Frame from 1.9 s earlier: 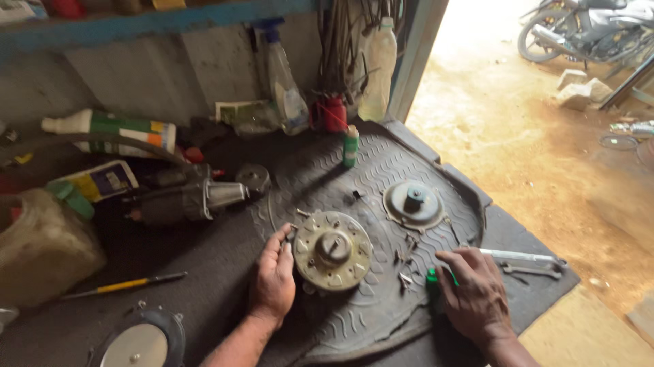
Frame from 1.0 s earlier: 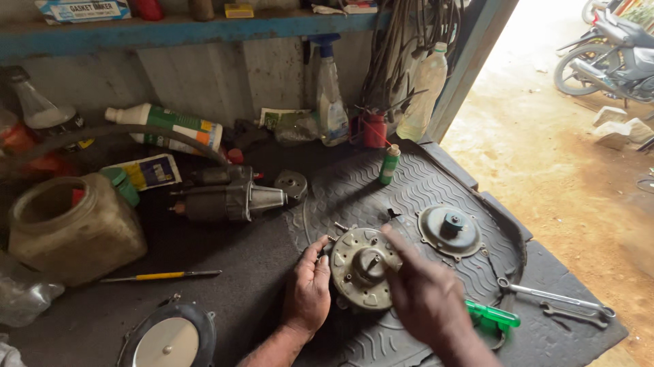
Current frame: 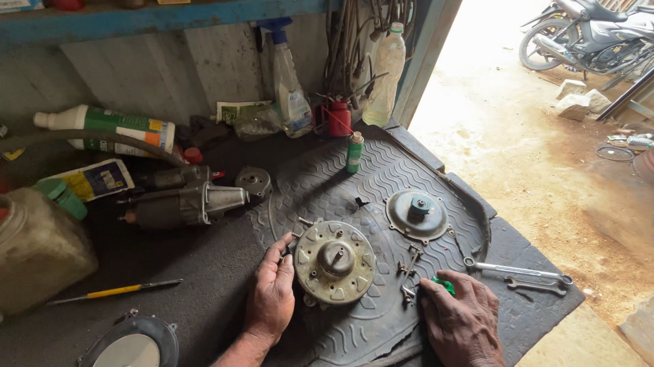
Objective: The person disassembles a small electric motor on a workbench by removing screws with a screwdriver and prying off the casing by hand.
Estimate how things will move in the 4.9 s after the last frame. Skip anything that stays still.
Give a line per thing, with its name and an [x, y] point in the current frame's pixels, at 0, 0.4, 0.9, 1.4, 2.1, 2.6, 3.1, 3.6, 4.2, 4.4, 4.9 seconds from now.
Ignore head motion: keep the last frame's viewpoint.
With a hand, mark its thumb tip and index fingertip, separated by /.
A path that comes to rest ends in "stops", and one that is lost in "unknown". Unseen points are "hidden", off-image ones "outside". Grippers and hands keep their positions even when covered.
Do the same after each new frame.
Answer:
green-handled screwdriver: [443, 285] [443, 285] [443, 285] [443, 285] [436, 291] [432, 290] [432, 290] [429, 291] [432, 290] [435, 295] [440, 294]
left hand: [287, 257]/[291, 236] [288, 258]/[291, 235] [289, 258]/[293, 235] [288, 257]/[292, 235] [287, 257]/[293, 235] [287, 260]/[291, 237] [286, 259]/[290, 237] [296, 262]/[293, 241] [312, 283]/[291, 233] [312, 275]/[293, 228] [310, 251]/[296, 214]
right hand: [424, 303]/[422, 281] [424, 301]/[423, 280] [434, 297]/[444, 263] [436, 292]/[442, 271] [432, 294]/[440, 275] [431, 298]/[437, 280] [429, 298]/[437, 278] [430, 300]/[436, 283] [435, 298]/[438, 280] [436, 302]/[438, 283] [436, 301]/[439, 285]

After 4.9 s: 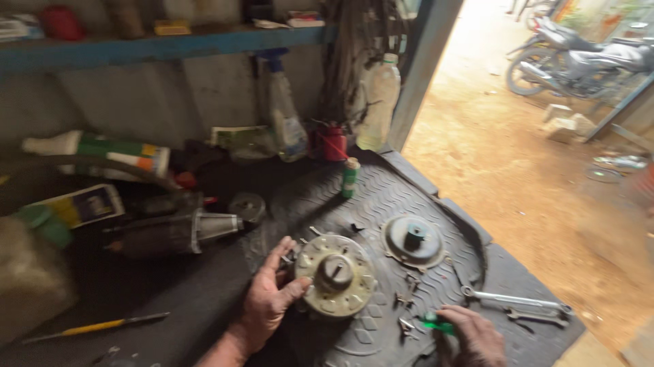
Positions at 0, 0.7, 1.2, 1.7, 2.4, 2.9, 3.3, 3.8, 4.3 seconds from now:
thin yellow-handled tool: [95, 327] [95, 327] [95, 327] outside hidden hidden [461, 330] [437, 347] [412, 353]
green-handled screwdriver: [438, 325] [407, 328] [389, 330] [395, 343] [409, 345] [408, 348] stops
left hand: [307, 280]/[292, 241] [311, 285]/[292, 251] [192, 303]/[195, 276] [166, 323]/[166, 317] [170, 297]/[170, 299] [455, 328]/[445, 312] [360, 338]/[294, 258] [357, 334]/[298, 262] [357, 329]/[298, 260]
right hand: [435, 331]/[438, 315] [402, 329]/[392, 318] [399, 328]/[386, 318] [404, 345]/[393, 328] [406, 347]/[405, 321] [406, 360]/[405, 320] [419, 317]/[422, 309] [407, 334]/[410, 323] [378, 337]/[377, 330]

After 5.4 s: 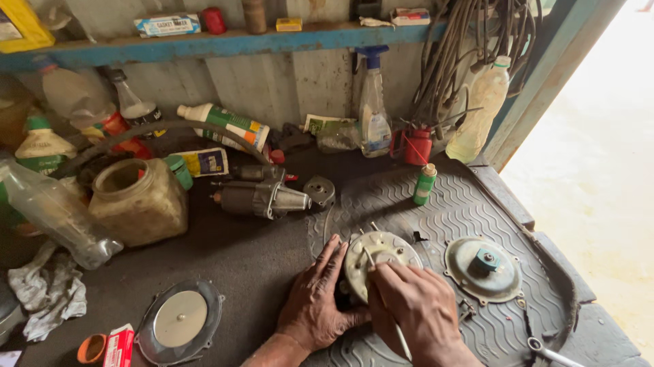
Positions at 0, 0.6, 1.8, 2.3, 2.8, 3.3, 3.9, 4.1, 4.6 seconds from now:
thin yellow-handled tool: [388, 306] hidden [392, 279] [368, 293] [398, 264] [450, 250] [446, 324] [433, 338] outside
left hand: [371, 319]/[339, 245] [373, 317]/[340, 241] [374, 314]/[341, 240] [369, 312]/[340, 240] [372, 313]/[339, 238] [369, 320]/[338, 239] [363, 318]/[333, 237] [366, 315]/[331, 236] [356, 291]/[327, 239]
right hand: [378, 293]/[377, 275] [366, 312]/[364, 296] [372, 277]/[376, 266] [363, 287]/[369, 277] [381, 266]/[380, 252] [417, 242]/[413, 242] [420, 295]/[423, 295] [416, 316]/[421, 313] [464, 366]/[470, 358]

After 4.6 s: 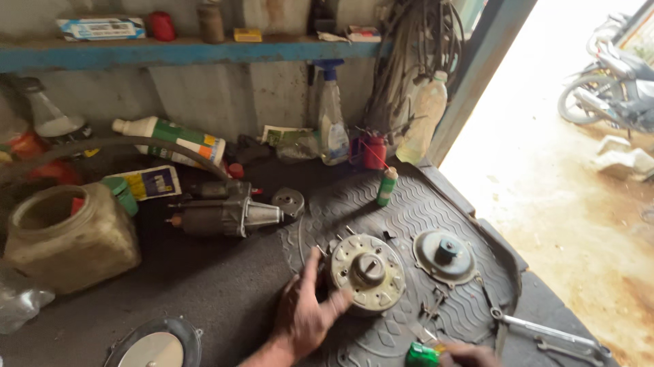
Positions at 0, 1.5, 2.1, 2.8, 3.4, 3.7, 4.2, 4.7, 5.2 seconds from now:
round metal motor housing: [367, 273] [391, 280] [405, 305] [385, 291] [367, 281] [386, 280] [399, 279] [365, 285] [376, 301]
thin yellow-handled tool: [439, 348] outside outside outside [440, 336] [449, 335] [452, 336] [453, 335] [459, 318]
left hand: [353, 293]/[311, 248] [396, 329]/[355, 248] [362, 314]/[343, 282] [372, 257]/[361, 247] [358, 268]/[346, 236] [391, 258]/[387, 238] [403, 262]/[400, 238] [348, 262]/[335, 240] [385, 350]/[330, 263]
right hand: [443, 345]/[446, 336] [461, 349]/[465, 342] [455, 350]/[459, 341] [456, 354]/[462, 343] [411, 319]/[416, 313] [415, 322]/[420, 320] [414, 320]/[419, 322] [422, 318]/[421, 314] [428, 303]/[425, 301]

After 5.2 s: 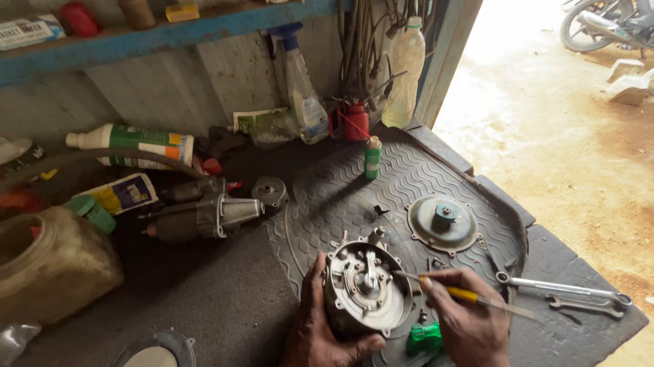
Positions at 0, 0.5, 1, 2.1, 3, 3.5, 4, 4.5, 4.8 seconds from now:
thin yellow-handled tool: [462, 294] [457, 283] [454, 282] [425, 255] [439, 241] [407, 253] [417, 239] [424, 231] [450, 246]
left hand: [378, 345]/[313, 253] [375, 327]/[314, 258] [390, 335]/[317, 253] [395, 339]/[322, 255] [387, 334]/[317, 256] [382, 334]/[320, 256] stops
right hand: [427, 281]/[424, 278] [421, 275]/[420, 272] [424, 275]/[424, 271] [387, 254]/[386, 250] [398, 243]/[398, 241] [375, 251]/[382, 250] [380, 238]/[384, 240] [387, 234]/[387, 238] [417, 240]/[415, 243]

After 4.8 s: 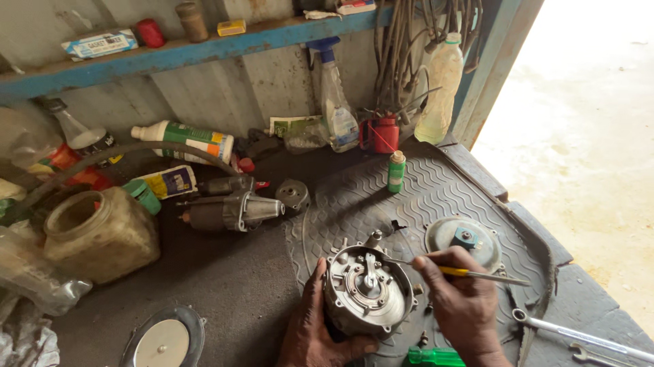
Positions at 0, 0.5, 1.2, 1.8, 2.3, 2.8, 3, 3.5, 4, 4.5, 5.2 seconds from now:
round metal motor housing: [368, 291] [369, 289] [372, 292] [372, 288] [371, 288] [369, 290] [369, 289] [369, 294] [366, 296] [357, 308] [350, 299]
thin yellow-handled tool: [455, 271] [443, 285] [480, 283] [496, 317] [406, 325] [406, 322] [406, 322] [488, 365] outside outside [422, 328]
left hand: [370, 346]/[319, 260] [372, 340]/[318, 257] [376, 350]/[320, 259] [378, 346]/[323, 258] [379, 347]/[324, 261] [377, 348]/[324, 261] [376, 351]/[323, 261] [373, 353]/[320, 262] [369, 354]/[320, 260] [363, 365]/[322, 265] [356, 354]/[316, 260]
right hand: [421, 260]/[420, 263] [404, 271]/[413, 274] [444, 275]/[443, 277] [451, 300]/[452, 300] [412, 337]/[384, 313] [414, 332]/[389, 318] [409, 325]/[390, 313] [458, 334]/[447, 326] [480, 336]/[476, 333] [410, 346]/[415, 338] [394, 304]/[402, 300]

